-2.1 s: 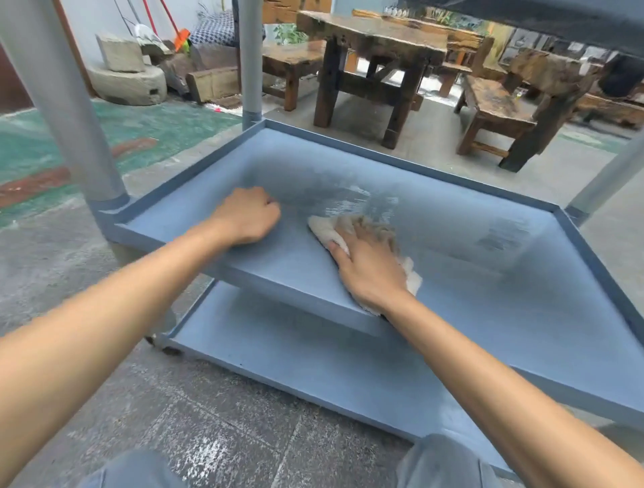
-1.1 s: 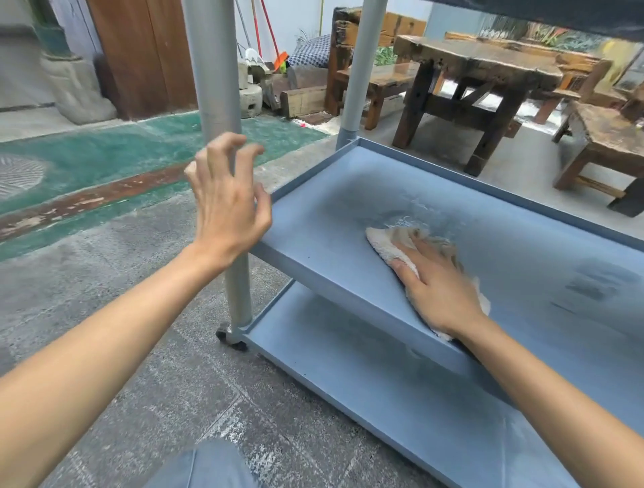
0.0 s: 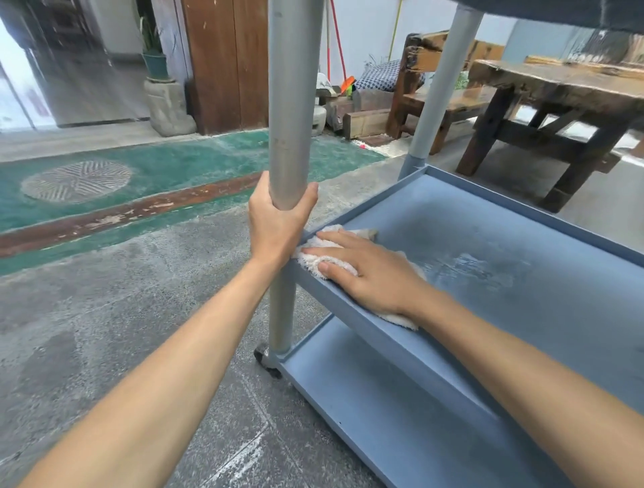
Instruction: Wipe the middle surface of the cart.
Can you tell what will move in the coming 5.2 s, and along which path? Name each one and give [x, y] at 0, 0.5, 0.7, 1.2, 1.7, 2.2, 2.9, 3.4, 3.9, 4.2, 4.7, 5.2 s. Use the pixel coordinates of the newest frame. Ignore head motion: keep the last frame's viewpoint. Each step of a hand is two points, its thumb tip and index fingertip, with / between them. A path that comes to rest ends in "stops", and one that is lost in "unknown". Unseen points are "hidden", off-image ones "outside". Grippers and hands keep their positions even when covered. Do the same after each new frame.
white cleaning cloth: [357, 267] [415, 221] [416, 217] [368, 264] [367, 276] [420, 235] outside outside [467, 263] [472, 274] outside outside
left hand: [317, 181]/[296, 180] [310, 194]/[293, 198] [313, 194]/[297, 197] [311, 195]/[294, 195] [372, 186]/[361, 199] [378, 213]/[343, 221] [362, 228]/[334, 225] [361, 227]/[332, 231] [368, 228]/[355, 217] [374, 235]/[356, 212] [464, 277]/[461, 257] [533, 307]/[471, 261]
right hand: [321, 260]/[303, 246] [399, 207]/[386, 201] [399, 199]/[389, 195] [338, 270]/[321, 248] [331, 286]/[309, 264] [399, 219]/[391, 209] outside outside [432, 236]/[430, 229] [448, 254]/[446, 234] outside outside

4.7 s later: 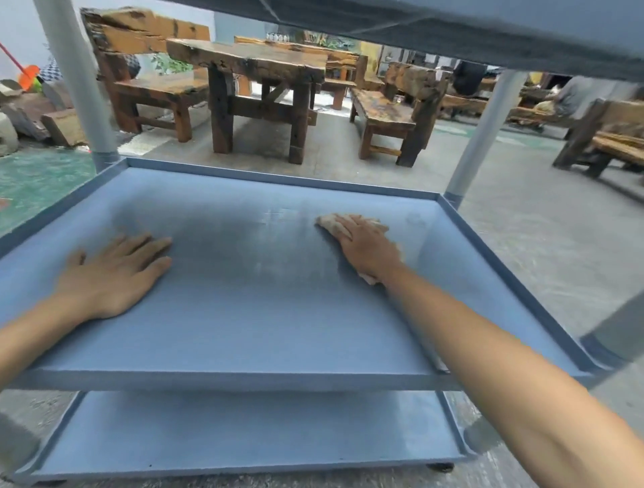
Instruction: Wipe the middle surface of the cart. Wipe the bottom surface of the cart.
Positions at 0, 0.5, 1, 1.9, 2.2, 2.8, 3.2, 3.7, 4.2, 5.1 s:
white cleaning cloth: [360, 244] [467, 263] [490, 311] [208, 429] [232, 425] [251, 397] [364, 367] [408, 380] [406, 380] [341, 401]
left hand: [164, 255]/[166, 236] [234, 251]/[179, 235] [231, 252]/[182, 239] outside/[75, 486] [154, 458]/[147, 445] [182, 408]/[168, 387] [185, 410]/[167, 387] [187, 412]/[168, 388] [189, 411]/[177, 387] [263, 414]/[250, 383]
right hand: [338, 229]/[333, 218] [444, 247]/[437, 234] [484, 292]/[479, 305] [203, 412]/[199, 411] [223, 466]/[208, 438] [234, 399]/[223, 378] [354, 356]/[352, 346] [399, 374]/[404, 362] [388, 364]/[394, 358] [331, 413]/[322, 384]

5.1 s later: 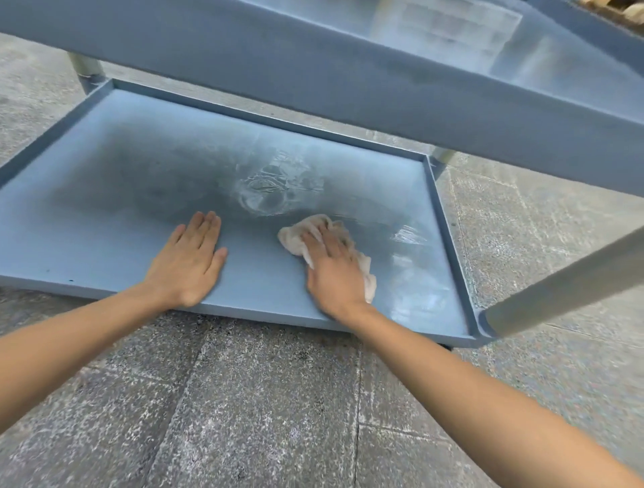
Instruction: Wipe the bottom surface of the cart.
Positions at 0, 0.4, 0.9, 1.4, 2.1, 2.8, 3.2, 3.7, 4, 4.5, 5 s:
white cleaning cloth: [326, 254] [428, 264] [392, 266] [172, 238] [161, 261] [10, 236] [18, 227] [129, 153] [127, 158] [44, 244] [77, 220]
left hand: [223, 248]/[213, 218] [221, 246]/[213, 218] [220, 243]/[213, 218] [25, 212]/[27, 203] outside outside outside outside outside outside outside
right hand: [312, 265]/[305, 233] [417, 274]/[419, 249] [361, 246]/[373, 236] [121, 234]/[131, 209] [147, 288]/[125, 276] outside outside [102, 142]/[96, 134] [83, 143]/[86, 135] [8, 272]/outside [58, 224]/[30, 213]

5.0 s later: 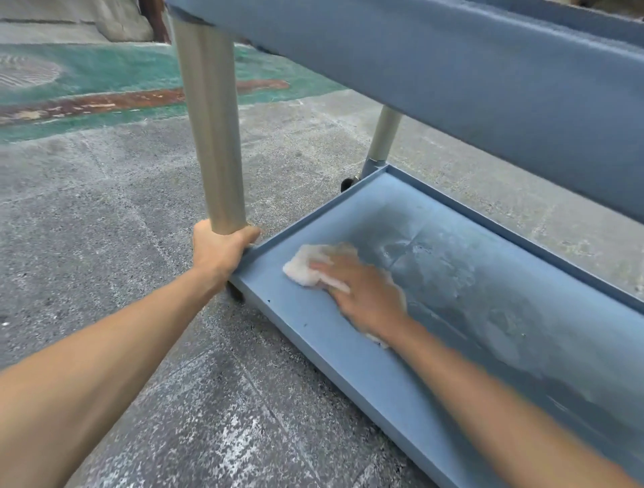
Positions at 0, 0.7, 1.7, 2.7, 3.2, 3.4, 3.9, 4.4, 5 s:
white cleaning cloth: [337, 282] [412, 267] [298, 291] [540, 453] [470, 419] [410, 379] [530, 365] outside [595, 388]
left hand: [258, 231]/[243, 230] [257, 232]/[243, 234] [264, 229]/[244, 236] [257, 235]/[193, 252] [366, 307]/[343, 290] [365, 311]/[344, 289] [380, 320]/[380, 285] [390, 324]/[370, 302] [398, 337]/[374, 292]
right hand: [324, 280]/[311, 261] [394, 262]/[389, 250] [252, 284]/[238, 270] [507, 452]/[488, 429] [425, 420]/[410, 394] [361, 384]/[350, 360] [508, 330]/[494, 315] outside [577, 359]/[553, 348]

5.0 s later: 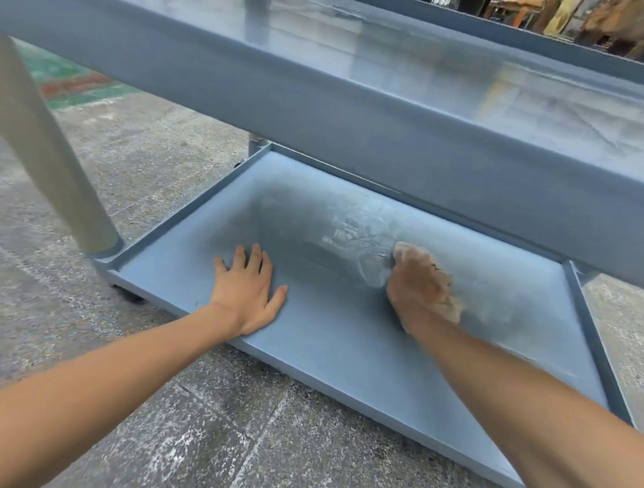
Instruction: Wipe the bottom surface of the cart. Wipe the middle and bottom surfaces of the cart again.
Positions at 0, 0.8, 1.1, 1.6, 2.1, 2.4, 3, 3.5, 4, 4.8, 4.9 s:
white cleaning cloth: [427, 284] outside hidden hidden hidden hidden outside outside outside outside outside
left hand: [281, 287]/[259, 256] outside unknown
right hand: [413, 267]/[400, 264] outside unknown

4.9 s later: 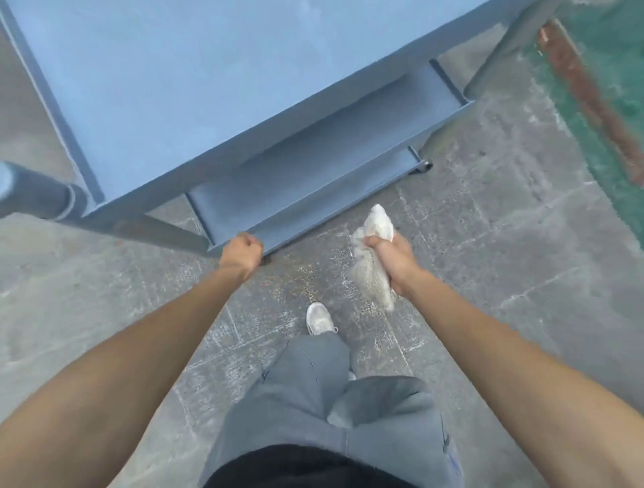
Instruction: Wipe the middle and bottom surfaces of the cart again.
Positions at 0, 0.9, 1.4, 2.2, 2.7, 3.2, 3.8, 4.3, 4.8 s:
white cleaning cloth: [372, 259] [219, 140] [219, 173] [241, 217] [267, 185] [372, 110] [372, 108] [324, 134] [426, 88]
left hand: [254, 243]/[256, 251] [166, 179]/[170, 187] [163, 187]/[174, 185] [182, 178]/[207, 191] [199, 184]/[183, 198] [220, 179]/[193, 178] [318, 142]/[310, 127] [298, 132]/[288, 138] [307, 134]/[290, 140]
right hand: [364, 241]/[367, 236] [215, 145]/[201, 130] [201, 195]/[192, 187] [226, 230]/[234, 248] [259, 195]/[255, 197] [354, 113]/[348, 102] [350, 122]/[348, 101] [305, 149]/[295, 136] [403, 91]/[407, 73]

